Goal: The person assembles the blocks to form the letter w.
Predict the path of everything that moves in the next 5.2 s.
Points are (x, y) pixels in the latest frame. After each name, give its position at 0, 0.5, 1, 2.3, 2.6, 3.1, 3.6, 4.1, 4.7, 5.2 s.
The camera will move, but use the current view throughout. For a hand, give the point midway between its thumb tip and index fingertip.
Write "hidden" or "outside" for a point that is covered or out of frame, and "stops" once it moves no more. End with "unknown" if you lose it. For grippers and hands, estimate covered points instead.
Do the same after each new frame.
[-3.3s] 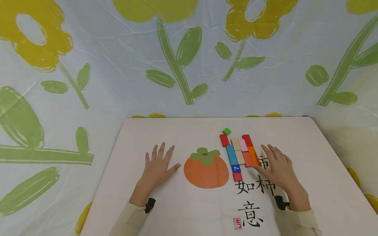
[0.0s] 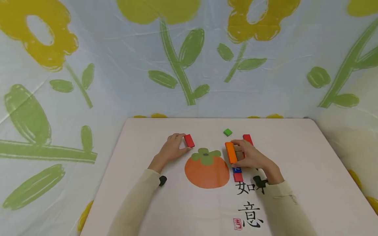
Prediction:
red rectangular block: (189, 141) (170, 142) (160, 142) (157, 141) (157, 140) (157, 140) hidden hidden (157, 140) (157, 140)
long orange block: (231, 152) (210, 150) (194, 150) (173, 152) (166, 153) stops
left hand: (189, 142) (170, 144) (160, 144) (156, 142) stops
right hand: (233, 154) (212, 152) (196, 151) (174, 153) (167, 153) stops

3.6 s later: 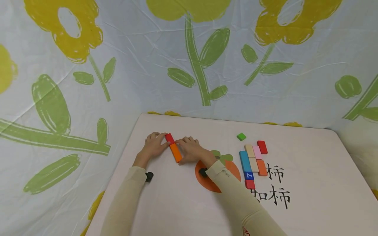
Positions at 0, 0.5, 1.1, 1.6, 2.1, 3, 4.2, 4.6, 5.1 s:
right hand: (177, 153) (177, 154) (177, 154) (176, 155) (177, 155) (194, 152) (246, 134) (246, 135) (245, 136)

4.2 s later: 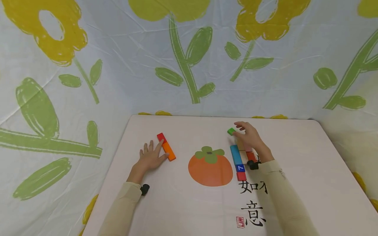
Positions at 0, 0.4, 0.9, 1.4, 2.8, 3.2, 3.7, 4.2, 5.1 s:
small green square block: (231, 131) (231, 131) (231, 131) (231, 131) (198, 150) (188, 155) (179, 159) stops
right hand: (235, 129) (235, 130) (234, 131) (234, 132) (200, 152) (190, 157) (182, 162) stops

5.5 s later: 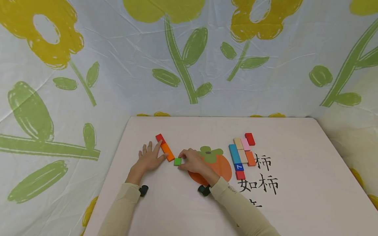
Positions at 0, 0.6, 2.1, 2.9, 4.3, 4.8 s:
right hand: (179, 164) (196, 161) (251, 158) stops

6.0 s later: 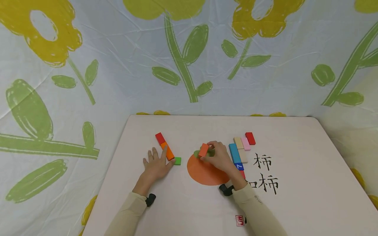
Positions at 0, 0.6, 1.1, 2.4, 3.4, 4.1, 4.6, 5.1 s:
salmon-orange rectangular block: (203, 150) (189, 151) (187, 152) stops
right hand: (205, 152) (190, 152) (188, 155) (188, 155) (224, 153) (246, 154) (246, 156) (246, 158)

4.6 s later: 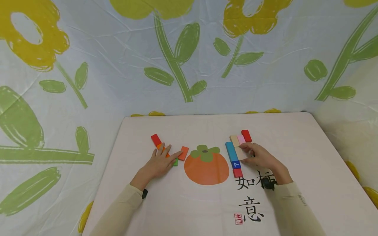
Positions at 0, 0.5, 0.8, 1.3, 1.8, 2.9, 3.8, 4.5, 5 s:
plain pale wooden block: (240, 153) (241, 155) (241, 155) (242, 155) (234, 151) (195, 139) (188, 141) stops
right hand: (242, 154) (242, 156) (242, 157) (244, 157) (236, 152) (196, 141) (189, 143) stops

